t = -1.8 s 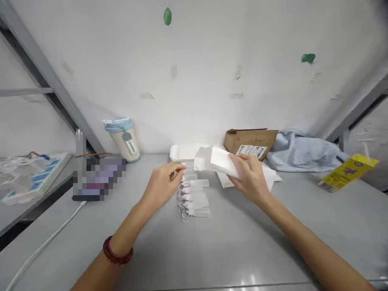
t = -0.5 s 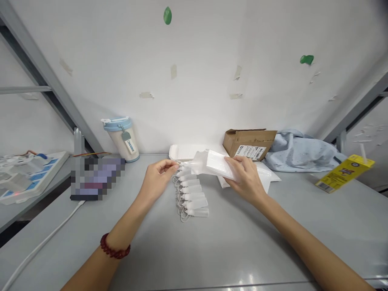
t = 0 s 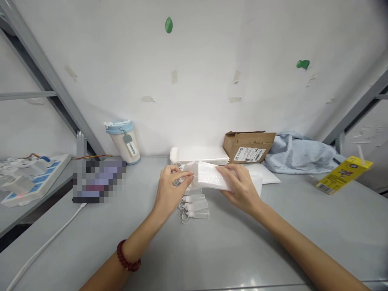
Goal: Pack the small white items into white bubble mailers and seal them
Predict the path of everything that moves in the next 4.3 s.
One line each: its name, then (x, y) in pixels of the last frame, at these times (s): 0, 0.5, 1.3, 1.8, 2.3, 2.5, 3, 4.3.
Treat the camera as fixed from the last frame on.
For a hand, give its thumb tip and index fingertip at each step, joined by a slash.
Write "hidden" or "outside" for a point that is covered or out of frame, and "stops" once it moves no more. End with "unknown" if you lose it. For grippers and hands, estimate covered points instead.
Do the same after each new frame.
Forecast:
white bubble mailer: (223, 177) (223, 180) (229, 177) (232, 177) (229, 187) (233, 186) (260, 168) (249, 172)
left hand: (191, 175)/(193, 174) (197, 185)/(203, 181) (199, 178)/(202, 169) (200, 187)/(202, 170) (207, 193)/(214, 190) (210, 191)/(212, 194) (219, 172)/(217, 179) (199, 161)/(202, 161)
right hand: (224, 183)/(218, 168) (224, 187)/(215, 170) (231, 186)/(211, 171) (229, 186)/(212, 170) (227, 185)/(220, 185) (228, 181)/(223, 185) (230, 170)/(237, 155) (246, 171)/(238, 167)

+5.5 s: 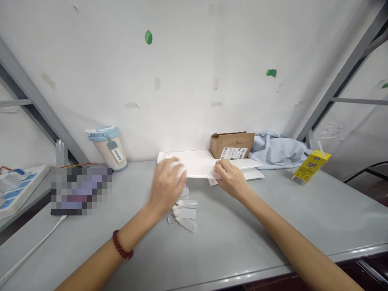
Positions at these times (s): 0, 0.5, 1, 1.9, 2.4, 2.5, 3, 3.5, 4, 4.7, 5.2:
white bubble mailer: (193, 164) (209, 187) (212, 185) (217, 182) stops
small white bottle with key ring: (187, 213) hidden hidden (187, 215) (176, 180) (181, 181) hidden hidden hidden hidden hidden
small white bottle with key ring: (189, 205) (189, 205) (189, 205) (189, 205) (189, 205) (189, 205) (189, 205) (189, 205) (189, 205) (189, 202) (183, 182)
left hand: (183, 171)/(185, 167) (185, 183)/(187, 179) (186, 184)/(184, 192) (183, 219)/(186, 214) (182, 183)/(180, 178) (184, 184)/(185, 178) (178, 177)/(178, 174) (180, 178)/(187, 188) (178, 179)/(181, 178) (177, 206)/(178, 212) (171, 177)/(169, 180)
right hand: (224, 171)/(215, 173) (199, 201)/(194, 175) (201, 200)/(196, 176) (205, 191)/(202, 171) (203, 192)/(201, 173) (203, 191)/(200, 173) (204, 188)/(202, 171) (203, 188)/(202, 172) (204, 186)/(204, 171) stops

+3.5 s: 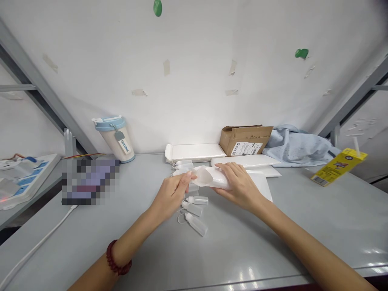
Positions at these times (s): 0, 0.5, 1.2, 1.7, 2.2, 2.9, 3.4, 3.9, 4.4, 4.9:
white bubble mailer: (231, 179) (231, 178) (232, 179) (233, 179) (233, 179) (230, 188) (228, 186) (224, 190) (216, 184) (220, 182)
small white bottle with key ring: (198, 200) (198, 200) (200, 199) (195, 178) hidden hidden hidden hidden hidden hidden
left hand: (191, 174)/(197, 184) (189, 175)/(191, 173) (187, 203)/(188, 208) (181, 172)/(179, 175) (180, 172)/(179, 174) (197, 189)/(200, 193) (192, 184)/(196, 186) (201, 192)/(198, 194) (196, 185)/(196, 181) (189, 172)/(194, 175)
right hand: (214, 185)/(214, 167) (216, 182)/(216, 167) (216, 183)/(217, 168) (216, 184)/(216, 169) (216, 183)/(216, 168) (211, 195)/(208, 179) (212, 192)/(210, 176) (213, 197)/(207, 178) (218, 188)/(203, 175) (224, 184)/(206, 174)

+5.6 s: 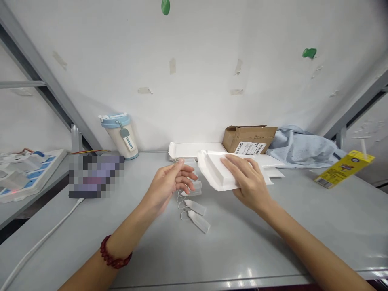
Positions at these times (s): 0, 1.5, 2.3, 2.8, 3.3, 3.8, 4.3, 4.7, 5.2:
white bubble mailer: (233, 171) (236, 170) (228, 176) (223, 183) (225, 185) (227, 178) (229, 178) (232, 182) (256, 202)
small white bottle with key ring: hidden (190, 174) (198, 177) hidden hidden hidden hidden hidden hidden
left hand: (186, 162)/(193, 171) (179, 173)/(175, 181) (198, 175)/(197, 184) (203, 186)/(206, 199) (199, 185)/(196, 197) (199, 176)/(199, 173) (202, 190)/(213, 181) (203, 191)/(212, 190) (224, 199)/(224, 198)
right hand: (236, 178)/(222, 160) (231, 178)/(217, 161) (223, 181)/(207, 170) (216, 189)/(202, 178) (214, 193)/(200, 184) (221, 186)/(206, 178) (215, 192)/(214, 189) (214, 193)/(219, 186) (223, 176)/(219, 181)

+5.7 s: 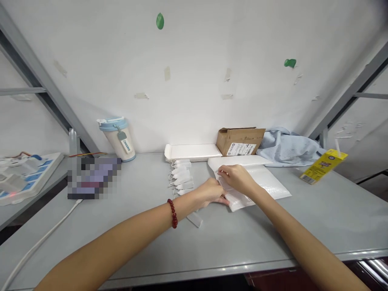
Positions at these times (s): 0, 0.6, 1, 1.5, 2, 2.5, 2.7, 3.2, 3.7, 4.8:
white bubble mailer: (239, 162) (239, 162) (245, 161) (248, 167) (247, 165) (246, 166) (247, 167) (250, 166) stops
left hand: (229, 195)/(229, 190) (216, 181)/(215, 184) (218, 159)/(213, 165) (220, 166)/(221, 168) (223, 165)/(220, 167) (216, 173)/(216, 171) (211, 170)/(212, 169) (194, 157)/(195, 155) (193, 157)/(194, 157) (191, 150)/(192, 152)
right hand: (221, 172)/(219, 175) (224, 169)/(221, 162) (230, 166)/(225, 168) (228, 173)/(220, 163) (220, 179)/(216, 172) (217, 177)/(217, 177) (218, 178)/(220, 180) (216, 173)/(217, 168) (217, 172)/(217, 169) (217, 170)/(216, 162)

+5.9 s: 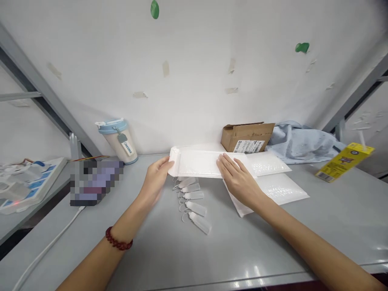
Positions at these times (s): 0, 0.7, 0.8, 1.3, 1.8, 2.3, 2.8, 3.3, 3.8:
white bubble mailer: (207, 163) (233, 186) (233, 186) (226, 182) (232, 174) (232, 176) (232, 175) (231, 178) (231, 184)
small white bottle with key ring: (201, 223) (201, 223) (201, 223) (201, 223) (201, 225) (205, 228) (187, 177) (196, 177) hidden
left hand: (174, 161)/(176, 156) (207, 189)/(204, 180) (207, 191)/(203, 184) (201, 180)/(196, 184) (203, 217)/(195, 214) (194, 229)/(208, 231) (187, 181)/(188, 173) (191, 181)/(193, 173) (200, 186)/(208, 185)
right hand: (229, 174)/(215, 162) (213, 203)/(201, 173) (213, 203)/(201, 175) (214, 189)/(209, 171) (224, 175)/(219, 158) (223, 177)/(216, 162) (223, 177)/(216, 160) (222, 181)/(214, 165) (218, 186)/(210, 171)

